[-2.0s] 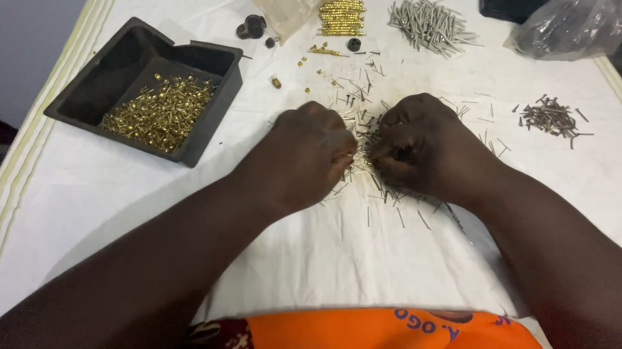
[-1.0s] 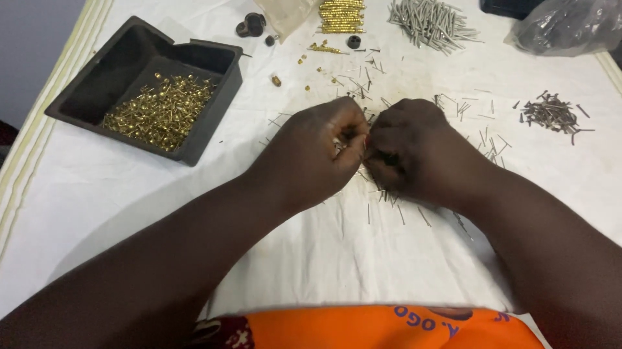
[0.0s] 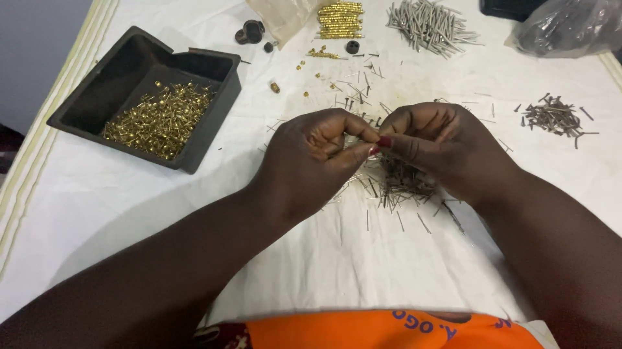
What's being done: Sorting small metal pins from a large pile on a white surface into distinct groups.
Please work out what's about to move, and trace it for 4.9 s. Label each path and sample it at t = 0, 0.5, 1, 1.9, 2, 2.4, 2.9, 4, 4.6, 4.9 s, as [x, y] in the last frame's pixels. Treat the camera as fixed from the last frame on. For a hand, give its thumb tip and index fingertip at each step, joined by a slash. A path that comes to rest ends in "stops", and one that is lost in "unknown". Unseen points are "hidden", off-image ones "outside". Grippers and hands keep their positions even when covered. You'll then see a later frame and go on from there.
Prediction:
left hand: [370, 149]/[374, 142] [371, 149]/[376, 142] [376, 158]/[379, 152] [368, 148]/[372, 140] [354, 141]/[364, 131] [173, 76]/[183, 91] [317, 165]/[323, 162] [376, 210]/[399, 197] [356, 168]/[346, 179] [363, 170]/[370, 164]
right hand: [383, 142]/[379, 151] [389, 146]/[380, 152] [383, 153]/[373, 159] [390, 140]/[382, 153] [394, 143]/[369, 137] [414, 117]/[420, 103] [426, 137]/[422, 125] [426, 171]/[412, 170] [424, 159]/[417, 158] [404, 144]/[388, 137]

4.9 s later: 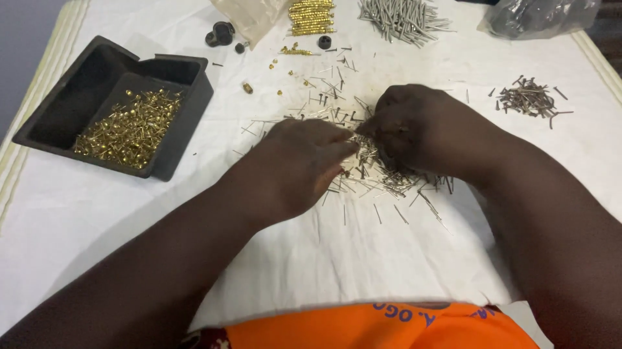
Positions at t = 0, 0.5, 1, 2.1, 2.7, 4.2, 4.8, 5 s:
left hand: [338, 165]/[345, 159] [294, 160]/[322, 161] [327, 154]/[337, 145] [348, 174]/[352, 157] [339, 159]/[331, 171] [336, 157]/[331, 167] [325, 143]/[335, 148] [342, 159]/[335, 166]
right hand: [378, 136]/[362, 131] [404, 136]/[400, 133] [387, 120]/[394, 122] [389, 107]/[406, 115] [419, 129]/[421, 140] [421, 162]/[426, 167] [417, 133]/[426, 127] [413, 133]/[426, 121]

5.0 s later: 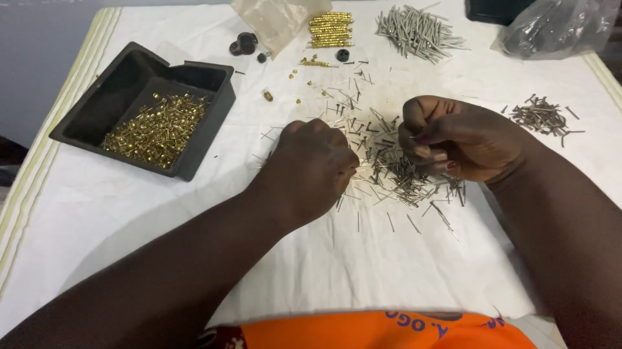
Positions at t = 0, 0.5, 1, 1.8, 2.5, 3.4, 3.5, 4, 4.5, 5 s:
small bunch of gold pins: hidden [413, 133] [406, 133] [371, 142] [347, 167] hidden hidden hidden hidden hidden
pile of mixed silver and dark pins: [373, 165] [373, 165] [373, 165] [373, 165] [373, 165] [373, 165] [373, 165] [347, 162] [339, 174] [358, 168]
left hand: [352, 168]/[345, 174] [350, 163]/[350, 163] [353, 145]/[351, 131] [355, 181]/[384, 160] [340, 177]/[376, 150] [189, 80]/[185, 75] [244, 92]/[244, 78] [309, 193]/[298, 137] [333, 147]/[337, 143] [295, 127]/[316, 123]
right hand: [423, 145]/[436, 135] [422, 99]/[395, 104] [406, 118]/[391, 104] [444, 79]/[371, 95] [460, 72]/[431, 104] [482, 97]/[484, 101] [471, 115]/[468, 113] [374, 172]/[371, 142] [351, 177]/[350, 159] [400, 142]/[398, 138]

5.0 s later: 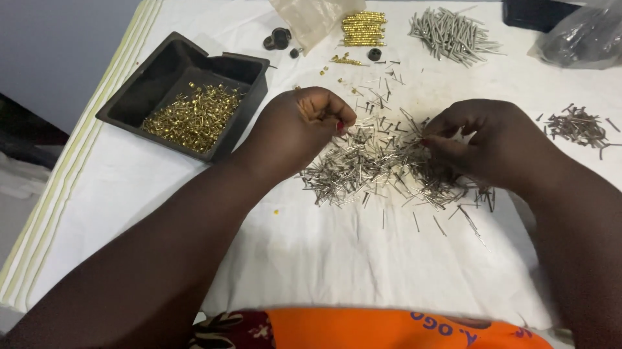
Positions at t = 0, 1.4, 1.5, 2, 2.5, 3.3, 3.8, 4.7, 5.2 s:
left hand: [330, 123]/[352, 121] [358, 101]/[359, 95] [374, 105]/[366, 99] [372, 97]/[369, 102] [363, 92]/[371, 94] [372, 94]/[371, 95] [374, 115]/[375, 119] [383, 109]/[388, 109] [381, 102]/[382, 105]
right hand: [431, 145]/[430, 140] [406, 119]/[411, 113] [425, 91]/[424, 91] [438, 92]/[427, 100] [404, 126]/[402, 127] [392, 130]/[393, 125] [430, 89]/[427, 83] [393, 129]/[395, 126] [440, 90]/[447, 88]

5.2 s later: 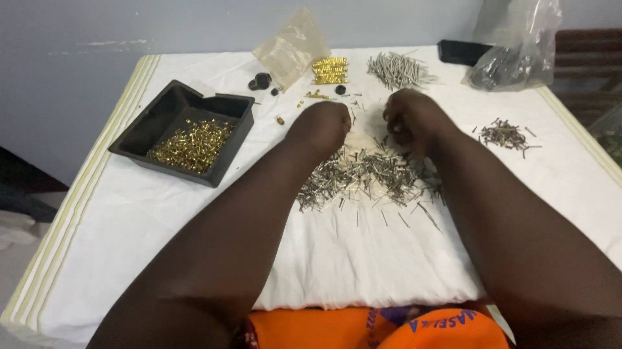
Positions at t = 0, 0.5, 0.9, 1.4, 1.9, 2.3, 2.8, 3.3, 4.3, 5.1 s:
left hand: [346, 126]/[347, 129] [332, 114]/[335, 114] [339, 119]/[342, 127] [334, 97]/[332, 96] [329, 93]/[327, 101] [312, 93]/[311, 101] [328, 94]/[328, 97] [353, 110]/[357, 110] [342, 71]/[344, 80] [328, 82]/[335, 81]
right hand: [390, 113]/[395, 112] [359, 115]/[361, 113] [362, 118]/[361, 117] [360, 118]/[356, 112] [361, 100]/[359, 94] [370, 78]/[372, 80] [390, 42]/[355, 77] [388, 42]/[332, 87] [368, 59]/[328, 102] [438, 87]/[437, 87]

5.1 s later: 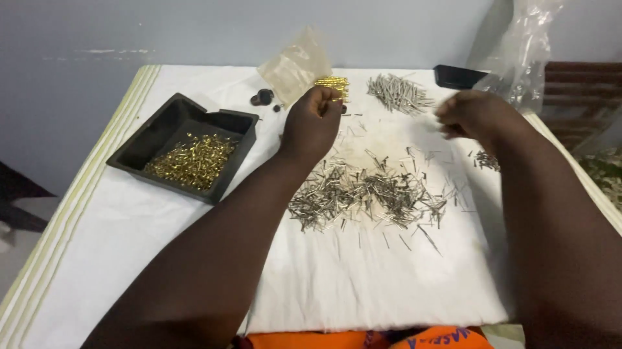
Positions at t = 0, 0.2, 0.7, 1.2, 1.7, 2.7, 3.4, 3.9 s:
left hand: [335, 104]/[342, 103] [331, 108]/[335, 102] [344, 120]/[347, 114] [324, 113]/[327, 115] [322, 121]/[323, 124] [335, 164]/[326, 153] [314, 136]/[308, 125] [318, 153]/[315, 158]
right hand: [439, 112]/[438, 112] [458, 149]/[459, 150] [464, 127]/[464, 121] [364, 107]/[364, 106] [354, 113]/[354, 112] [389, 103]/[389, 103] [387, 160]/[386, 157] [401, 145]/[398, 146]

